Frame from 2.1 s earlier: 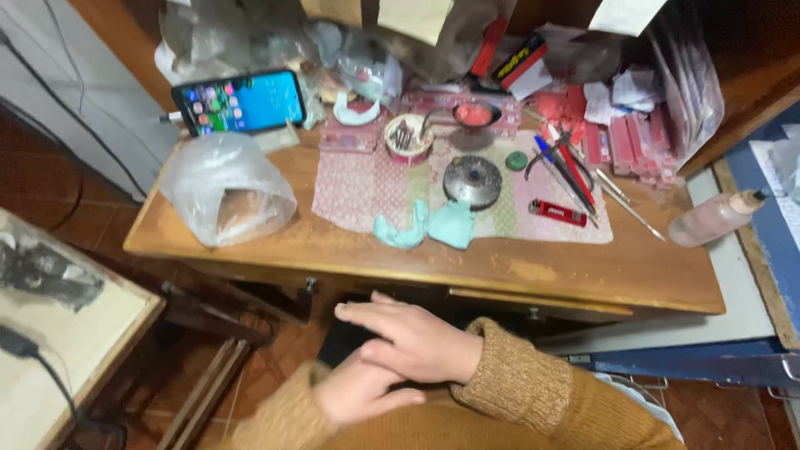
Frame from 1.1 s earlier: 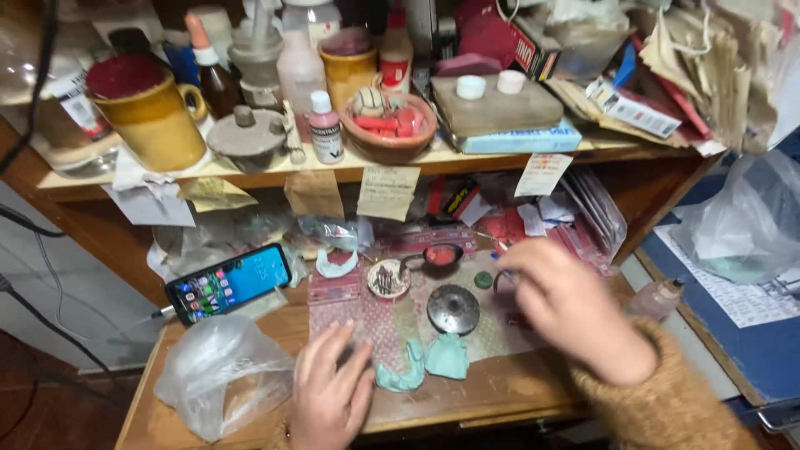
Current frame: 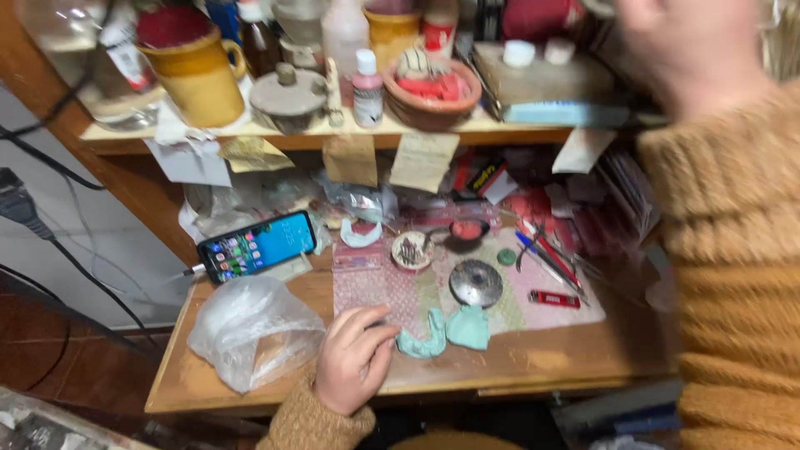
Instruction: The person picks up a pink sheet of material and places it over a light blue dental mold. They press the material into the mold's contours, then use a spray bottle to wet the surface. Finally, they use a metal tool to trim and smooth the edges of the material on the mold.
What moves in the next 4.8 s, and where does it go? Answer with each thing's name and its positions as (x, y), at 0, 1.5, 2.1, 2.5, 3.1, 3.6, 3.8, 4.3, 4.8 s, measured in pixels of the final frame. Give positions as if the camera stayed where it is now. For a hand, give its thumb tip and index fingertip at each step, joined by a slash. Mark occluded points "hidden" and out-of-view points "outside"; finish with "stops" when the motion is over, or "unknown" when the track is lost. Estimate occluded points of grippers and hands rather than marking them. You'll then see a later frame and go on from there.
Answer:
pink wax sheet: hidden hidden hidden hidden hidden hidden hidden (577, 203) (494, 269)
stack of pink wax sheets: hidden (475, 345) (475, 346) (545, 258) (486, 208) (483, 210) (486, 210) stops
left hand: (388, 341)/(391, 327) (487, 376)/(466, 313) (487, 375)/(467, 316) (462, 387)/(443, 311) (411, 357)/(407, 337) (415, 355)/(412, 337) (417, 354)/(414, 337) (416, 306)/(410, 289) (427, 282)/(419, 216)
right hand: (608, 18)/outside (507, 376)/(496, 350) (492, 397)/(489, 347) (550, 269)/(549, 250) (501, 221)/(499, 209) (500, 232)/(496, 213) (501, 229)/(503, 218) (601, 200)/(613, 189) (509, 256)/(521, 259)

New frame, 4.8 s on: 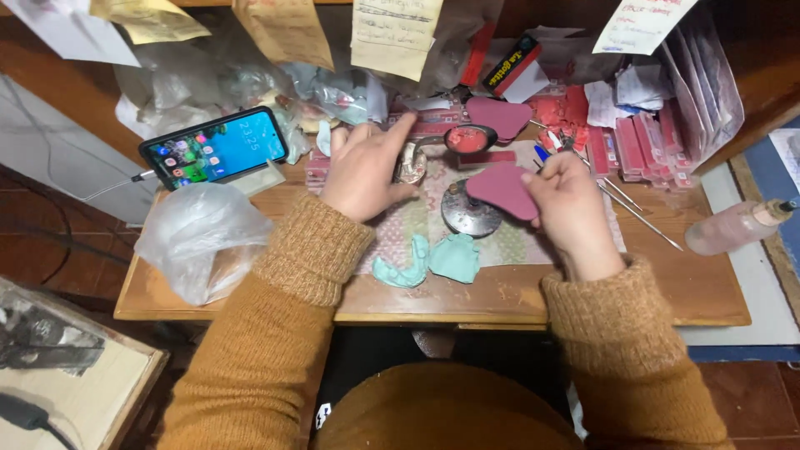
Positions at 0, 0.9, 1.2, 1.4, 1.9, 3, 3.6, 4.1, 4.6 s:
pink wax sheet: (502, 189) (504, 189) (495, 198) (487, 211) (497, 196) (458, 195) (485, 204) (484, 214) (510, 194)
light blue U-shaped dental mold: (402, 269) (413, 245) (370, 191) (353, 201) stops
light blue solid dental mold: (454, 257) (454, 257) (454, 257) (454, 257) (461, 268) (470, 268) stops
left hand: (415, 200)/(409, 112) (411, 274)/(402, 275) (357, 219)/(358, 218) (395, 232)/(389, 221) (454, 293)/(442, 257) (438, 197)/(433, 213) (451, 201)/(446, 192) (444, 186)/(435, 164) (436, 183)/(415, 182)
right hand: (525, 173)/(540, 178) (528, 172)/(540, 176) (517, 179)/(528, 180) (504, 191)/(517, 193) (524, 176)/(534, 175) (522, 180)/(535, 184) (528, 182)/(506, 194) (511, 206)/(517, 196) (534, 191)/(547, 182)

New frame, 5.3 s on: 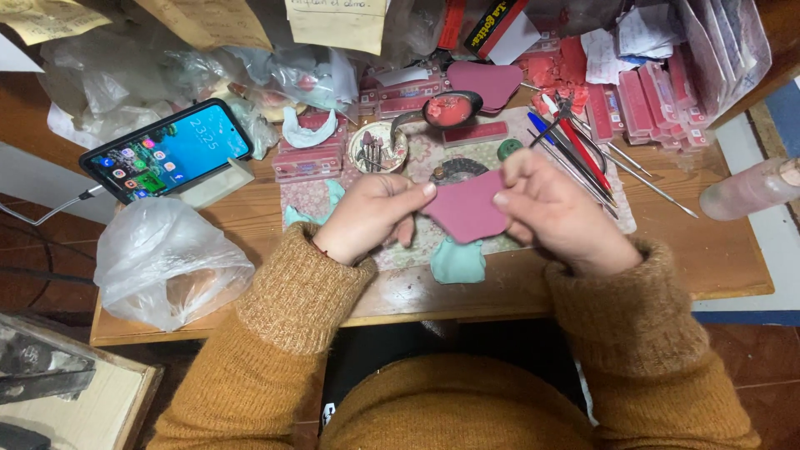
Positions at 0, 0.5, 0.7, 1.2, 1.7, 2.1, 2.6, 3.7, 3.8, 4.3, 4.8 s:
pink wax sheet: (466, 207) (448, 203) (464, 200) (508, 164) (473, 189) (461, 192) (466, 191) (466, 203) (470, 193) (492, 173) (457, 204)
red lighter: hidden hidden hidden hidden hidden (599, 212) (580, 206) hidden hidden hidden (579, 215)
left hand: (430, 188)/(425, 213) (419, 191)/(414, 212) (425, 197)/(425, 204) (447, 213)/(440, 185) (427, 186)/(407, 155) (432, 190)/(423, 209) (434, 195)/(429, 216) (416, 179)/(414, 210) (410, 175)/(413, 203) (408, 178)/(398, 213) (429, 203)/(417, 230)
right hand: (498, 196)/(509, 186) (516, 174)/(527, 171) (514, 180)/(519, 180) (540, 161)/(556, 154) (504, 193)/(519, 185) (492, 196)/(512, 188) (559, 218)/(559, 202) (504, 203)/(520, 198) (509, 199)/(526, 198) (526, 177)/(544, 177) (496, 206)/(512, 199)

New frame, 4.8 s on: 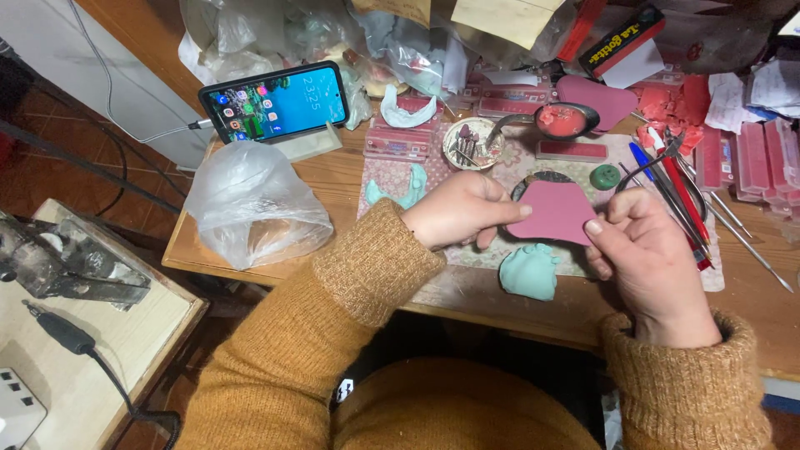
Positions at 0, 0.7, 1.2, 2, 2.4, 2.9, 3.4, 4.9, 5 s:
pink wax sheet: (552, 212) (558, 187) (582, 211) (612, 196) (546, 216) (531, 200) (557, 210) (534, 186) (549, 192)
left hand: (526, 205)/(504, 229) (523, 198)/(510, 213) (528, 210)/(526, 200) (516, 182)/(499, 173) (518, 194)/(520, 204) (506, 184)/(503, 197) (521, 211)/(526, 198) (508, 190)/(501, 205) (516, 197)/(511, 207)
right hand: (592, 224)/(613, 221) (623, 204)/(628, 207) (622, 210)/(634, 188) (648, 198)/(672, 194) (595, 212)/(607, 202) (608, 213)/(612, 208) (595, 222)/(605, 208) (610, 208)/(614, 206) (613, 202)/(607, 206)

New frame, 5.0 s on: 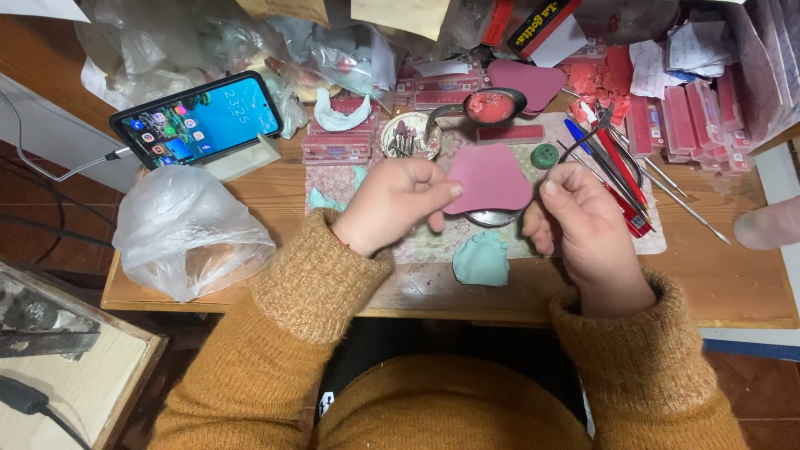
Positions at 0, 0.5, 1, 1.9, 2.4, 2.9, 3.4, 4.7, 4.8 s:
pink wax sheet: (486, 179) (506, 191) (536, 173) (468, 187) (480, 213) (498, 199) (499, 201) (481, 192) (486, 200)
left hand: (456, 188)/(454, 198) (463, 196)/(461, 182) (446, 172)/(422, 172) (444, 180)/(443, 196) (454, 199)/(449, 214) (464, 202)/(463, 190) (453, 174)/(435, 163) (456, 189)/(451, 207) (461, 195)/(454, 212)
right hand: (550, 181)/(545, 185) (540, 192)/(548, 170) (564, 177)/(584, 170) (544, 190)/(555, 178) (546, 192)/(555, 183) (537, 206)/(541, 189) (538, 204)/(552, 193) (555, 186)/(563, 184) (555, 186)/(560, 186)

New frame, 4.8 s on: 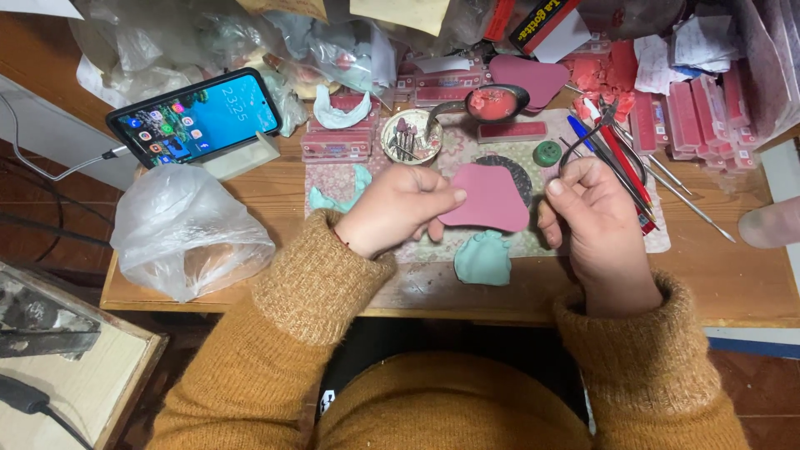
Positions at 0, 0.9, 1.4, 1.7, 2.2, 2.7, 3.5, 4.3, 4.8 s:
pink wax sheet: (485, 198) (537, 169) (528, 185) (506, 193) (482, 198) (503, 180) (502, 190) (479, 176) (482, 187)
left hand: (460, 192)/(453, 210) (447, 176)/(460, 154) (438, 168)/(438, 151) (460, 183)/(453, 197) (448, 185)/(450, 199) (455, 185)/(456, 178) (443, 168)/(422, 161) (451, 182)/(445, 202) (454, 188)/(444, 208)
right hand: (555, 183)/(561, 183) (572, 173)/(593, 165) (565, 184)/(584, 179) (543, 192)/(559, 182) (548, 186)/(556, 178) (562, 181)/(561, 180) (547, 197)/(558, 190) (548, 190)/(559, 183) (560, 181)/(573, 178)

